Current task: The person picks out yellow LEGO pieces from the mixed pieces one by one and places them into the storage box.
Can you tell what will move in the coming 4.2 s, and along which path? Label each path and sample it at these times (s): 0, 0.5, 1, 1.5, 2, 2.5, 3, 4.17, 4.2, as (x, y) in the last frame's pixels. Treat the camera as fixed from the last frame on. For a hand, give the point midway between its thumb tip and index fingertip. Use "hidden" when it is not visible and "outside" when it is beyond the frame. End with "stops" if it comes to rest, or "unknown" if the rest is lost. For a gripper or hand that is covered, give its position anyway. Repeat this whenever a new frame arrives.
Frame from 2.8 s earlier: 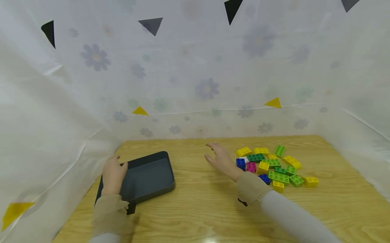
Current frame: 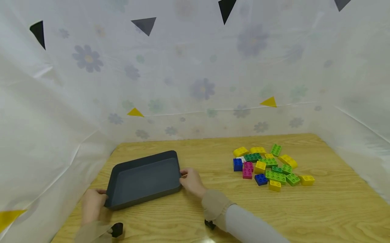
dark gray storage tray: (144, 180) (152, 177) (164, 174) (173, 173) (182, 172) (189, 172) (195, 173) (198, 176) (198, 176)
left hand: (107, 195) (115, 190) (128, 185) (138, 183) (146, 180) (152, 181) (158, 181) (162, 184) (162, 184)
right hand: (182, 176) (190, 177) (200, 176) (209, 176) (219, 177) (226, 178) (233, 180) (237, 183) (237, 183)

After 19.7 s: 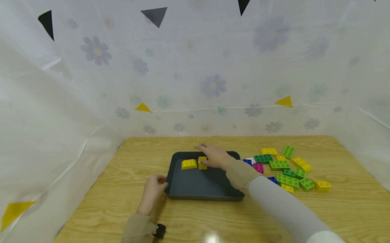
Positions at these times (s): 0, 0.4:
right hand: (199, 155) (209, 151)

